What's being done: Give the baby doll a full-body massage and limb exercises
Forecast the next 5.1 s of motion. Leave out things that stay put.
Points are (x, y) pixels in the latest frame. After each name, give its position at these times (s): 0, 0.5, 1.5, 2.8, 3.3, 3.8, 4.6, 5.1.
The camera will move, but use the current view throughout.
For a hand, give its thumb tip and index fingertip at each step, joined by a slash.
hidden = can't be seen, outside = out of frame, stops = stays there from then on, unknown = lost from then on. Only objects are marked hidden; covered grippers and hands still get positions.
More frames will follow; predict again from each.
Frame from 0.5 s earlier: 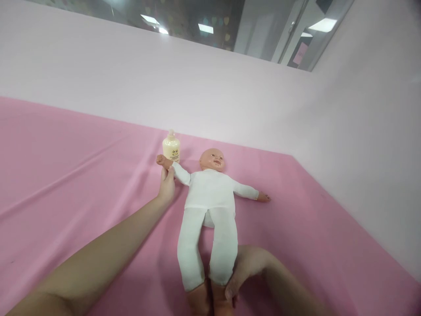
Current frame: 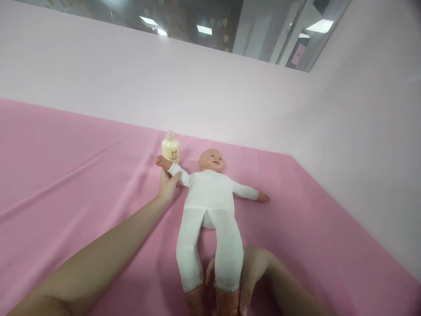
left hand: (181, 172)/(174, 162) (197, 191)/(205, 183) (195, 191)/(206, 183) (169, 168)/(172, 164) (182, 172)/(180, 163) (201, 195)/(206, 182) (199, 191)/(202, 178) (190, 177)/(189, 169)
right hand: outside/(229, 301) (239, 231)/(226, 242) (234, 225)/(226, 231) (236, 302)/(219, 293) (238, 254)/(219, 254) (239, 213)/(225, 219) (242, 215)/(225, 222) (234, 253)/(214, 256)

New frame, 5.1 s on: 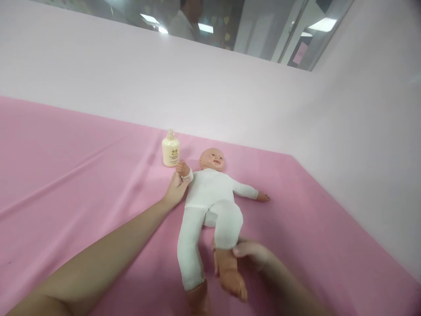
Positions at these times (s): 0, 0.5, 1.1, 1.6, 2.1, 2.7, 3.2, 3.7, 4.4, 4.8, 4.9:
left hand: (191, 176)/(189, 168) (176, 168)/(175, 162) (201, 192)/(206, 178) (195, 182)/(197, 172) (171, 168)/(168, 163) (181, 170)/(179, 160) (199, 190)/(207, 178) (190, 175)/(190, 165) (180, 168)/(179, 162) (197, 184)/(196, 174) (200, 191)/(203, 178)

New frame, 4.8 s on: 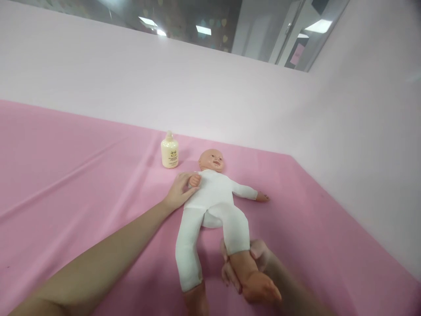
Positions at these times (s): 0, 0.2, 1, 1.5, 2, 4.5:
left hand: (197, 185)/(196, 176) (200, 192)/(203, 179) (189, 176)/(188, 168) (176, 168)/(174, 163) (192, 180)/(191, 170) (198, 192)/(204, 180)
right hand: (251, 259)/(226, 268) (247, 236)/(224, 245) (238, 246)/(223, 259) (233, 305)/(221, 297) unknown

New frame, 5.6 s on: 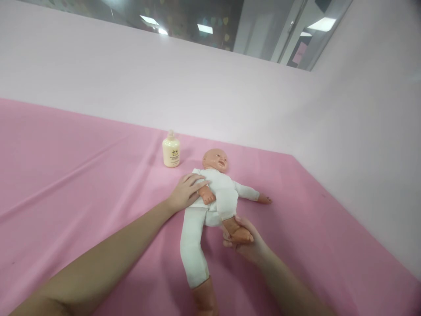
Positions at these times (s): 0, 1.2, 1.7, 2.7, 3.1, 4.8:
left hand: (199, 191)/(210, 183) (196, 181)/(196, 173) (198, 190)/(205, 179) (176, 167)/(175, 162) (185, 171)/(182, 164) unknown
right hand: (233, 216)/(228, 225) outside/(223, 304) (233, 229)/(224, 233) (251, 315)/(205, 281) (253, 292)/(212, 267) (235, 249)/(209, 267)

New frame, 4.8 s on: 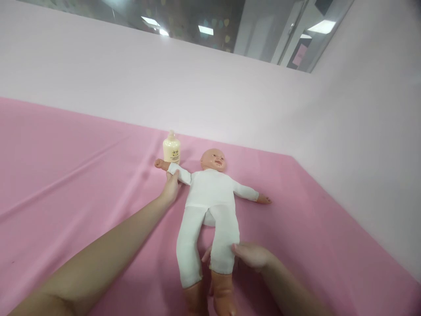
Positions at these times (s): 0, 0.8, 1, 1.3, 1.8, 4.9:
right hand: (234, 249)/(208, 267) (226, 248)/(223, 267) (230, 245)/(225, 248) (232, 240)/(226, 236) (235, 242)/(230, 240) (232, 185)/(232, 179)

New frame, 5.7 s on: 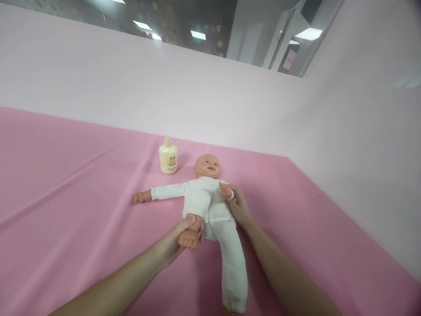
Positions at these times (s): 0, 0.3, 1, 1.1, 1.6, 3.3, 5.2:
left hand: (197, 215)/(197, 229) (197, 251)/(201, 254) (197, 231)/(203, 247) (193, 214)/(198, 233) (188, 207)/(197, 227) (190, 212)/(196, 237) (184, 233)/(187, 252)
right hand: (227, 196)/(225, 186) (236, 190)/(235, 183) (240, 188)/(239, 181) (236, 190)/(235, 182) (227, 199)/(220, 191) (227, 196)/(224, 189) (238, 189)/(241, 181)

